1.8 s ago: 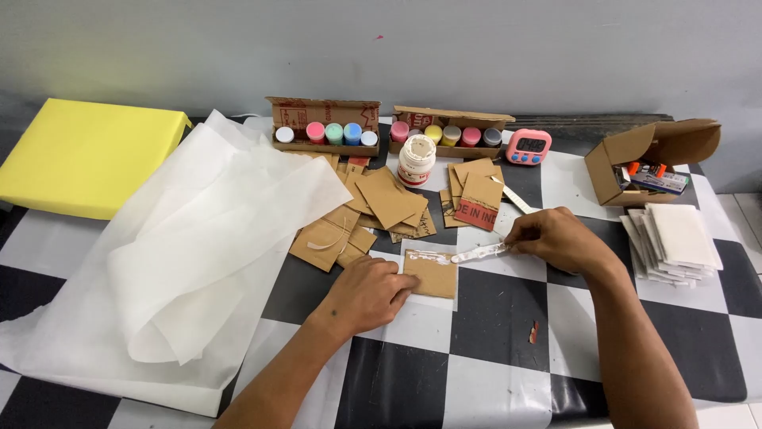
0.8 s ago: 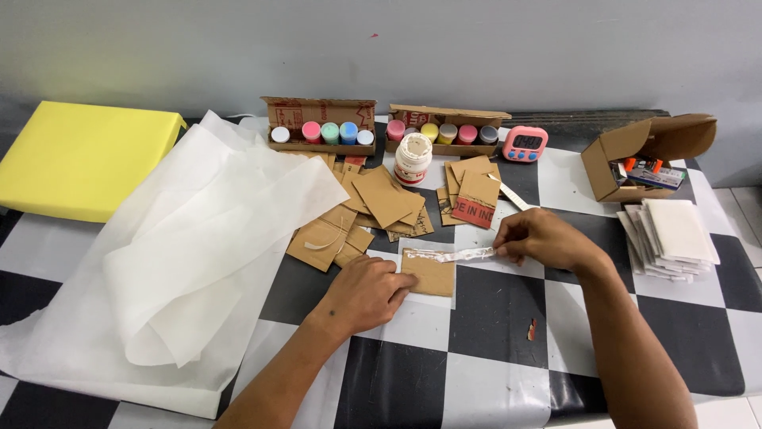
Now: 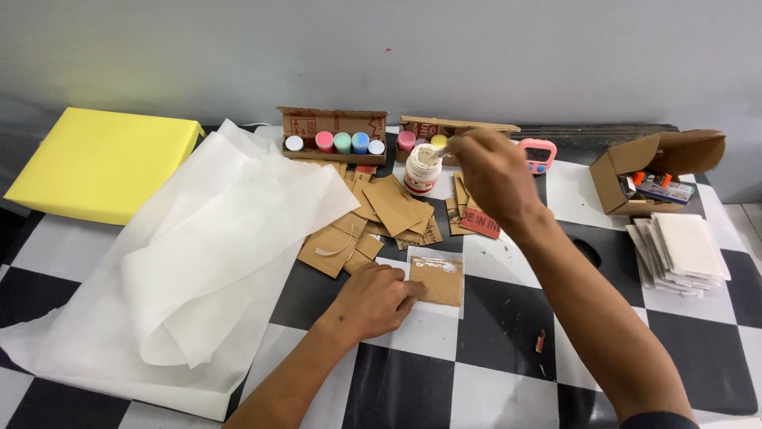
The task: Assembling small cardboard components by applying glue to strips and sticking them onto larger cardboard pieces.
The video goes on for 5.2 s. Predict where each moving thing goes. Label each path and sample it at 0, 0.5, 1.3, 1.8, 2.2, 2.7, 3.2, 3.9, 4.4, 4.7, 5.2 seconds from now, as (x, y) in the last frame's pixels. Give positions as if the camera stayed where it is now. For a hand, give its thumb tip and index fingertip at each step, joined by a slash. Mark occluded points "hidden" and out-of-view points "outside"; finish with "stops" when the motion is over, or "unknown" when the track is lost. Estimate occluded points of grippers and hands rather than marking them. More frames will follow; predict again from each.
glue-covered spreader stick: (438, 154) (431, 149) (449, 143) (469, 140) (427, 150) (429, 150) (423, 152) (439, 145) (476, 142) (482, 212) (480, 242)
right hand: (454, 146)/(447, 150) (440, 146)/(436, 145) (474, 128)/(476, 123) (505, 127)/(507, 123) (435, 148)/(434, 144) (438, 149)/(435, 145) (430, 149)/(426, 143) (459, 129)/(462, 123) (512, 132)/(513, 127) (514, 190)/(514, 183) (512, 232)/(509, 226)

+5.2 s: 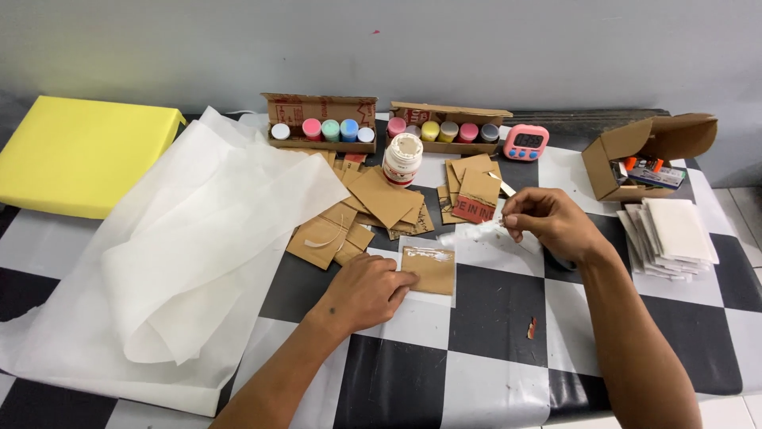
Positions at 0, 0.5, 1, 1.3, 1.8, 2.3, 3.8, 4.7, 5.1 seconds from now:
glue-covered spreader stick: (473, 231) (472, 244) (473, 244) (474, 242) (459, 242) (446, 239) (438, 245) stops
right hand: (505, 221)/(502, 215) (501, 230)/(494, 230) (499, 231)/(494, 232) (503, 227)/(497, 227) (486, 230)/(480, 229) (475, 226)/(469, 225) (472, 239)/(468, 236) (474, 245)/(470, 242) (477, 246)/(474, 243)

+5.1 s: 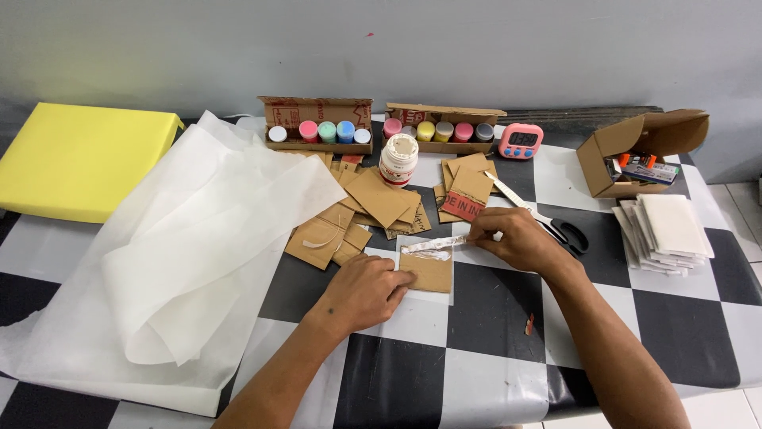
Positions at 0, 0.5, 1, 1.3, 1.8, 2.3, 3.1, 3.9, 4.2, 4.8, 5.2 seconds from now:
glue-covered spreader stick: (437, 243) (436, 245) (441, 246) (453, 243) (474, 246) (484, 245) (449, 163) (409, 148) stops
left hand: (403, 288)/(411, 282) (404, 288)/(412, 283) (404, 288)/(412, 283) (404, 288)/(412, 285) (404, 288)/(412, 283) (405, 289)/(411, 283) (406, 287)/(404, 288) (405, 287)/(402, 288) (406, 288)/(398, 291) (405, 287)/(402, 290) (405, 287)/(404, 291)
right hand: (474, 243)/(471, 241) (473, 243)/(468, 243) (481, 244)/(476, 244) (490, 241)/(484, 240) (515, 241)/(510, 239) (523, 239)/(519, 236) (484, 150)/(484, 143) (439, 233)/(432, 233) (436, 241)/(436, 242) (433, 241)/(430, 242) (435, 252)/(430, 252)

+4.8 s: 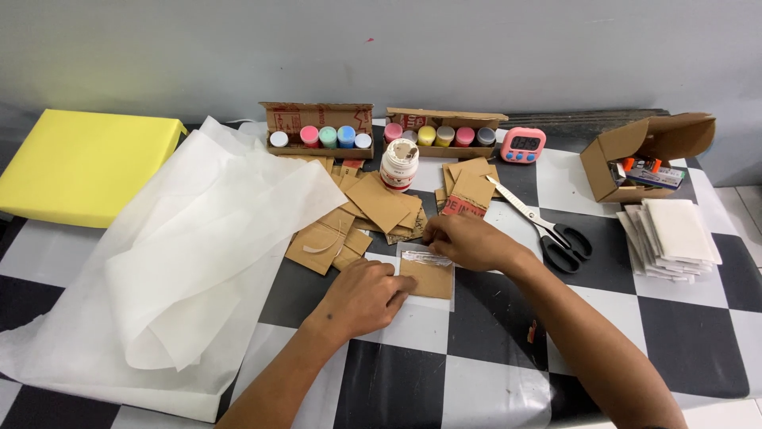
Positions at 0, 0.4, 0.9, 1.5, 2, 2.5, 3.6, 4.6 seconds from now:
left hand: (406, 292)/(402, 295) (406, 293)/(405, 296) (409, 293)/(403, 290) (414, 293)/(419, 273) (416, 294)/(420, 271) (416, 294)/(411, 282) (414, 295)/(410, 286) (413, 283)/(418, 268)
right hand: (434, 246)/(431, 247) (437, 257)/(431, 257) (443, 259)/(434, 265) (456, 267)/(437, 265) (449, 255)/(438, 254) (452, 256)/(443, 253) (453, 260)/(459, 250) (448, 276)/(442, 286)

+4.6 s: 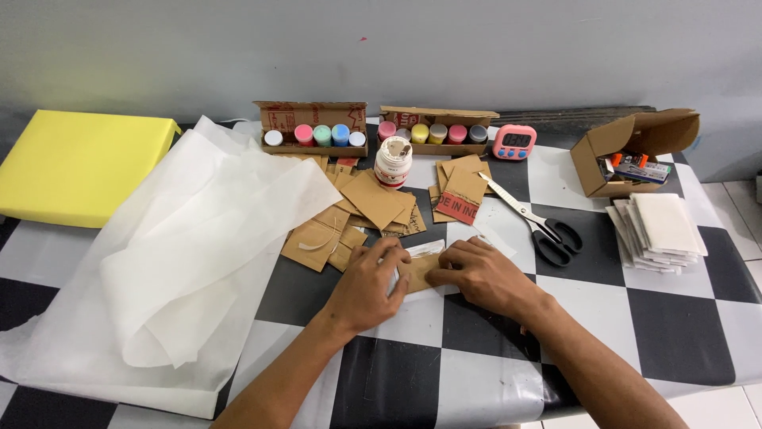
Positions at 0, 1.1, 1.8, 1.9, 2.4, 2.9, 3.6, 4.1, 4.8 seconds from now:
left hand: (407, 278)/(411, 263) (384, 265)/(394, 261) (397, 268)/(395, 267) (396, 269)/(396, 268) (402, 280)/(409, 266) (413, 282)/(414, 271) (410, 275)/(411, 257) (409, 181)/(369, 139) (404, 165)/(386, 135)
right hand: (441, 270)/(435, 281) (454, 268)/(433, 266) (445, 271)/(431, 267) (445, 270)/(429, 267) (449, 262)/(434, 259) (432, 208)/(431, 191) (421, 132)/(425, 131) (419, 136)/(421, 133) (438, 138)/(436, 138)

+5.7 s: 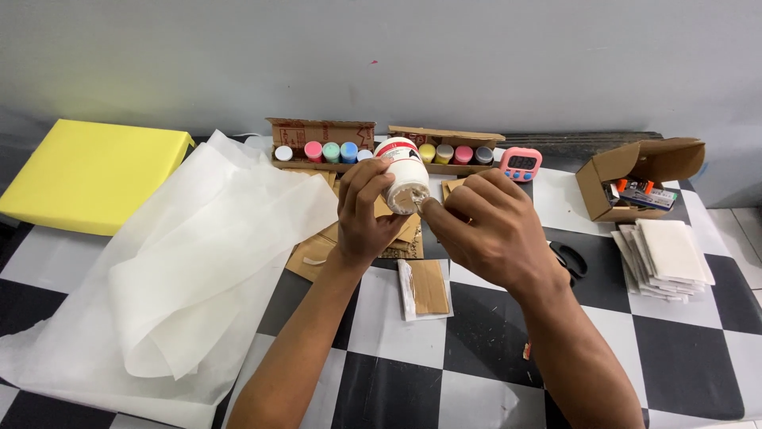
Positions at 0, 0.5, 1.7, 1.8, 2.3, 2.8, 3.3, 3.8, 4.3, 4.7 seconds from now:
glue-covered spreader stick: (418, 201) (411, 202) (462, 150) (463, 150) (479, 147) (475, 220) (453, 250) (450, 253) (448, 257) (473, 264)
left hand: (423, 195)/(393, 176) (425, 200)/(385, 180) (429, 199)/(403, 166) (427, 199)/(403, 167) (401, 170)/(383, 137) (422, 313)/(419, 289) (438, 330)/(432, 300) (434, 330)/(429, 298) stops
right hand: (431, 201)/(430, 213) (418, 202)/(418, 210) (502, 138)/(500, 147) (503, 138)/(501, 147) (524, 131)/(525, 143) (504, 205)/(503, 211) (483, 234)/(480, 239) (478, 235)/(477, 241) (478, 242)/(477, 244) (506, 249)/(497, 247)

